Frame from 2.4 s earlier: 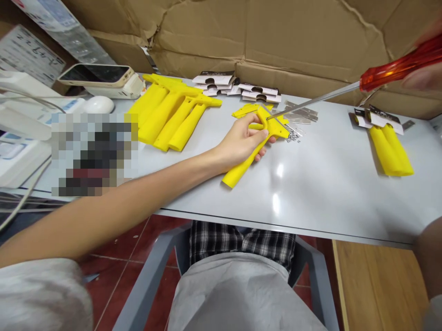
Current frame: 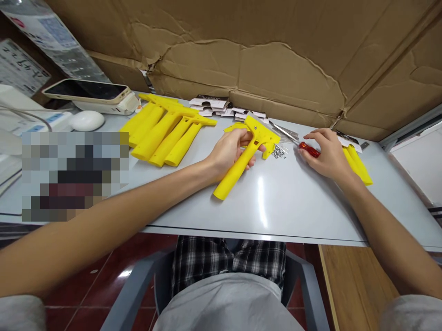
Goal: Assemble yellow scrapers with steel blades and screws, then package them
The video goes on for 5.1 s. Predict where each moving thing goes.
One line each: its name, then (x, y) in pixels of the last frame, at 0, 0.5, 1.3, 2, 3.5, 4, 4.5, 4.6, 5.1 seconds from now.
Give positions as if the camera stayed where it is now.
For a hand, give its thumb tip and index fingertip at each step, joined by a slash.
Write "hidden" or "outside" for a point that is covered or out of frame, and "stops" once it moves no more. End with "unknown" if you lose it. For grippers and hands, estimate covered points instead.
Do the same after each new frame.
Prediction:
yellow scraper: (244, 159) (243, 166) (238, 189) (237, 190) (245, 202) stops
left hand: (251, 131)/(260, 137) (264, 145)/(260, 142) (270, 172)/(271, 176) (265, 178)/(271, 180) (276, 178)/(276, 177) stops
right hand: (302, 149)/(304, 138) (286, 159)/(282, 156) (289, 159)/(284, 159) (288, 160)/(284, 159) (274, 166)/(279, 155) (276, 170)/(281, 157) (276, 166)/(280, 158) (277, 165)/(283, 153) (273, 170)/(285, 152)

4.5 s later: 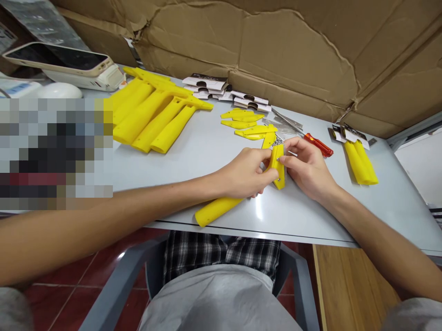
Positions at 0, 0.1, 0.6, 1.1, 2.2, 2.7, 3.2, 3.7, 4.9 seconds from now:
yellow scraper: (238, 197) (238, 197) (238, 196) (257, 169) (242, 162) (244, 166) (247, 166) (245, 173) (246, 173)
small steel screw: hidden hidden hidden hidden hidden hidden (297, 133) (281, 150) (279, 152)
left hand: (274, 176)/(276, 174) (274, 175)/(277, 173) (274, 175)/(275, 174) (263, 177)/(278, 153) (268, 154)/(260, 153) (270, 159)/(263, 159) (271, 159)/(264, 158) (271, 160)/(263, 163) (270, 160)/(267, 163)
right hand: (277, 160)/(282, 151) (278, 159)/(285, 146) (274, 163)/(288, 144) (281, 156)/(293, 139) (291, 152)/(285, 148) (288, 147)/(283, 145) (299, 135)/(293, 136) (283, 152)/(279, 149) (284, 152)/(280, 152)

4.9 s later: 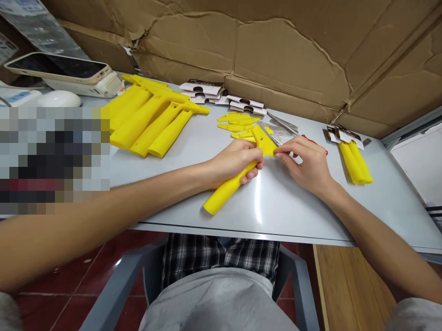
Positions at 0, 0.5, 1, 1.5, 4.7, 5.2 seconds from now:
yellow scraper: (241, 175) (239, 181) (240, 180) (235, 168) stops
small steel screw: (274, 154) (274, 158) (274, 158) (263, 141) stops
left hand: (265, 162)/(261, 164) (263, 164)/(262, 168) (263, 165)/(262, 167) (254, 151)/(252, 149) stops
right hand: (279, 154)/(275, 154) (277, 158)/(278, 159) (276, 157)/(277, 159) (309, 136)/(313, 133) unknown

